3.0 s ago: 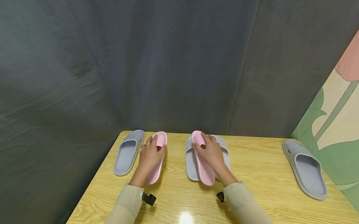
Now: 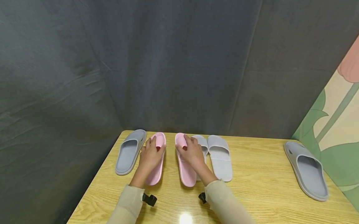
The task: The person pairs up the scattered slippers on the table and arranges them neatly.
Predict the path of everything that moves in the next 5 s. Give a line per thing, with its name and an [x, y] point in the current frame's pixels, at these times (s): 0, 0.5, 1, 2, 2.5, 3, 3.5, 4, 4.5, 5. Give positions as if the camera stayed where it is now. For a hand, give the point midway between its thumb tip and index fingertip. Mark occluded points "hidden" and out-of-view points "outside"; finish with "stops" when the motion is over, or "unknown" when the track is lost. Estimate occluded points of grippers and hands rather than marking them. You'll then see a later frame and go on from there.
pink slipper: [186, 160] [182, 160] [180, 159] [176, 156] [175, 156] [173, 155] stops
right hand: [185, 140] [182, 140] [179, 140] [176, 137] stops

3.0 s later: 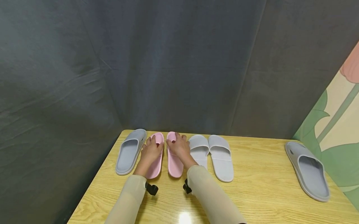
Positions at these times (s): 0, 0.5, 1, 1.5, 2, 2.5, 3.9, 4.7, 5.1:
right hand: [176, 136] [176, 137] [176, 137] [175, 136] [175, 137] [175, 137] [179, 134] [183, 134] [187, 133]

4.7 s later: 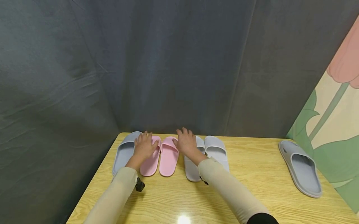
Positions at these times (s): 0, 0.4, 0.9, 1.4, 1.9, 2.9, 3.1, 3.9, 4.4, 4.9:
left hand: [158, 136] [157, 136] [154, 137] [151, 137] [149, 138] [145, 139] [145, 139] [141, 141] stops
right hand: [179, 135] [183, 134] [188, 135] [192, 135] unknown

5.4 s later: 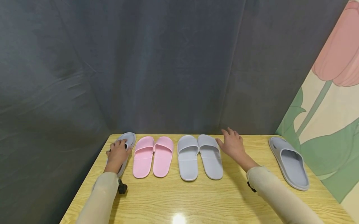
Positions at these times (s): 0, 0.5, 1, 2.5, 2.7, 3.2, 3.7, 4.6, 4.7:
right hand: [224, 135] [229, 137] [235, 139] [252, 141] [254, 142] [259, 143] [270, 143] [281, 144] [283, 145]

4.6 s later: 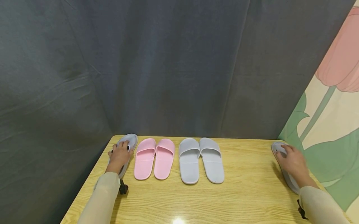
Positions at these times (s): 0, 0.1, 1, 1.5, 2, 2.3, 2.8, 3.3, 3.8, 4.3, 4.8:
thick gray closed-toe slipper: [122, 157] [122, 157] [122, 157] [122, 157] [122, 156] [122, 156] [122, 156] [121, 156] [123, 154] [125, 156] [130, 156]
thick gray closed-toe slipper: [292, 169] [292, 169] [292, 169] [292, 169] [291, 166] [291, 167] [291, 166] [291, 166] [291, 164] [288, 166] [282, 167]
right hand: [284, 149] [285, 150] [287, 152] [286, 152] [284, 152] [284, 152] [285, 151] [285, 150] [285, 147] [282, 147] [276, 149]

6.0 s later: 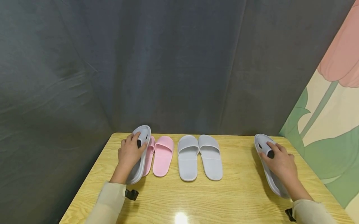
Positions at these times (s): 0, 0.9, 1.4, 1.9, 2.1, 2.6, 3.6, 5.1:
thick gray closed-toe slipper: [136, 155] [151, 154] [156, 154] [160, 154] [161, 154] [164, 155] [170, 156] [181, 158]
thick gray closed-toe slipper: [273, 166] [270, 166] [270, 167] [268, 166] [267, 166] [265, 166] [262, 165] [260, 164]
left hand: [147, 138] [163, 136] [168, 136] [171, 137] [173, 137] [175, 137] [181, 138] [192, 139]
right hand: [269, 147] [265, 148] [265, 148] [264, 148] [263, 148] [261, 147] [257, 146] [255, 145]

